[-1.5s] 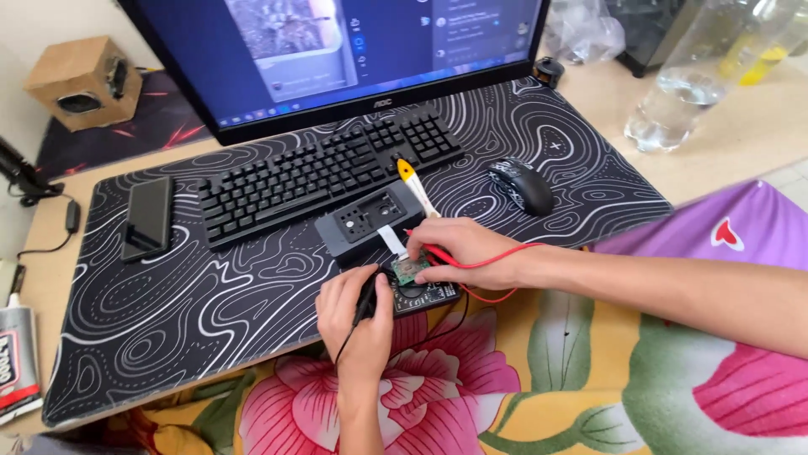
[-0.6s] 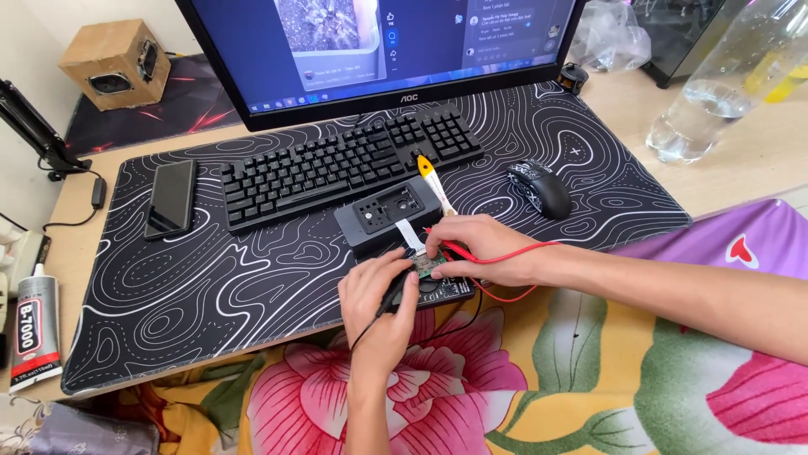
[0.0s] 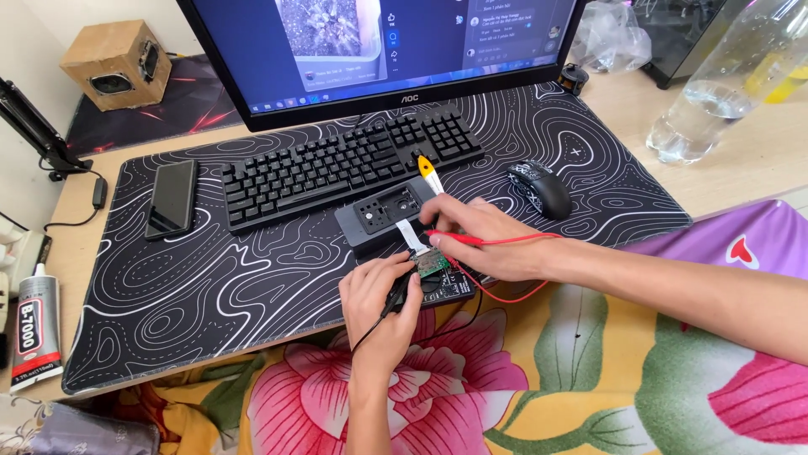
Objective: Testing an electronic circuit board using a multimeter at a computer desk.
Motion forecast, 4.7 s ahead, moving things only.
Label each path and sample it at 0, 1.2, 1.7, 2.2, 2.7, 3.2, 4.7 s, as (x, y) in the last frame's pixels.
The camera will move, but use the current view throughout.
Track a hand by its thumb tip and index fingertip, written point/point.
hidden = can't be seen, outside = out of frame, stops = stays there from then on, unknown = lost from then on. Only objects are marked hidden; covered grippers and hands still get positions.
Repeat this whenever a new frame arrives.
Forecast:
right hand: (431, 238)/(425, 230) (429, 251)/(431, 256) stops

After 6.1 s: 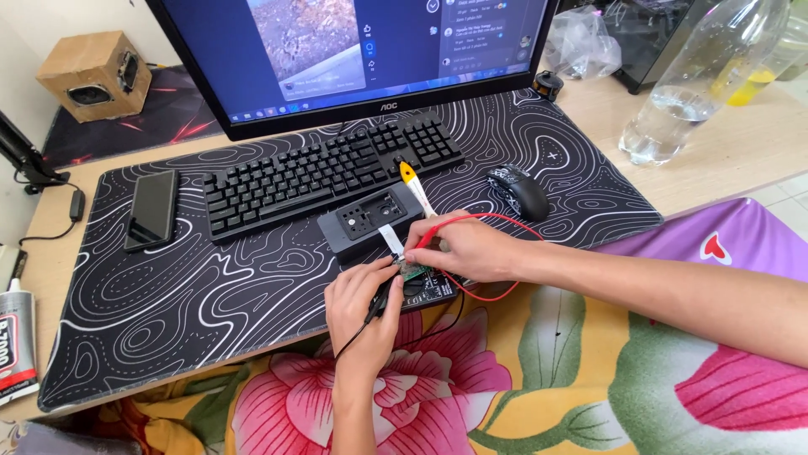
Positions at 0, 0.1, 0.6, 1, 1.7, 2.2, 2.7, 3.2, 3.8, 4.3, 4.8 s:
red multimeter probe: (425, 239) (425, 239) (426, 240) (427, 240) (498, 158) (515, 160) (513, 160) (511, 159) (509, 159) (506, 159) (435, 240)
right hand: (408, 256)/(414, 261) (409, 257)/(414, 262) (410, 256)/(412, 262) (408, 257)/(412, 262) (495, 205)/(480, 164) (517, 199)/(503, 175) (517, 202)/(502, 175) (514, 199)/(498, 173) (513, 200)/(496, 175) (512, 204)/(494, 177) (417, 248)/(411, 240)

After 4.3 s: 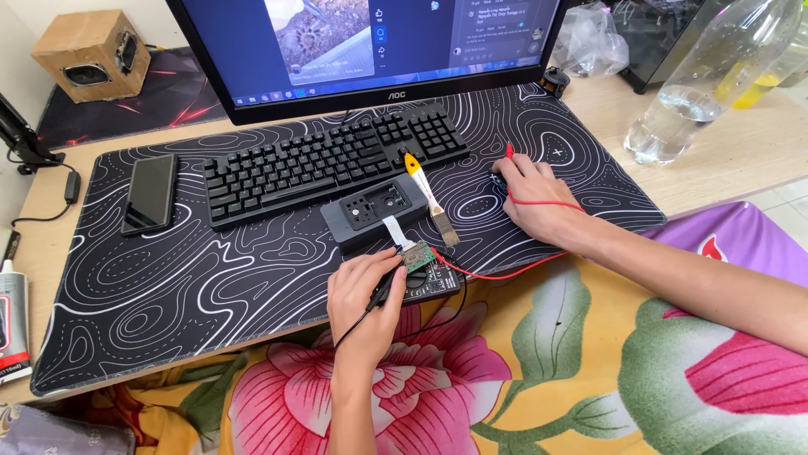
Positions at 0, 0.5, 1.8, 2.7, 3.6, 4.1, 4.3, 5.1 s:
red multimeter probe: (510, 154) (438, 232) (427, 233) (430, 230) stops
right hand: (514, 200)/(497, 172) (419, 240)/(413, 232) (415, 241)/(416, 247) stops

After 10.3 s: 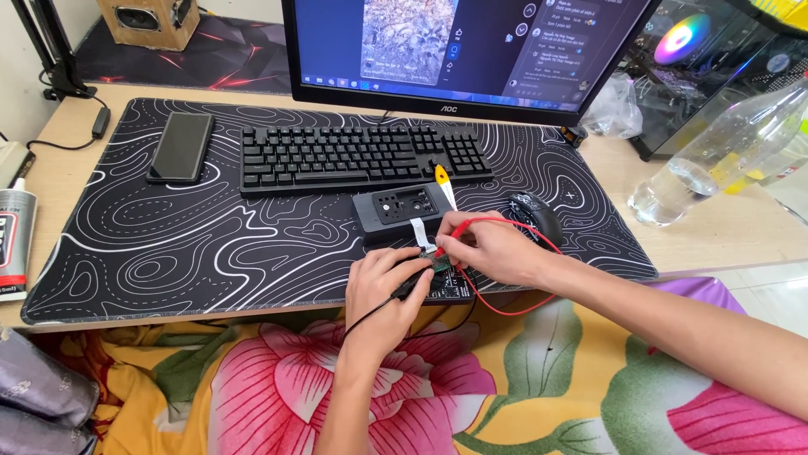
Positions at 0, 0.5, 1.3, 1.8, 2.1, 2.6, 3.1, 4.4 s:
red multimeter probe: (456, 234) (459, 236) (459, 242) (463, 241) (461, 243) (463, 248) (471, 245) (463, 246)
black multimeter probe: (405, 286) (406, 287) (402, 285) (403, 284) (406, 282) (399, 279) (399, 267) (403, 273)
right hand: (442, 238)/(444, 250) (446, 242)/(447, 252) (445, 250)/(441, 251) (450, 250)/(448, 256) (451, 252)/(447, 257) (443, 258)/(444, 264) (449, 251)/(446, 254) (442, 254)/(437, 255)

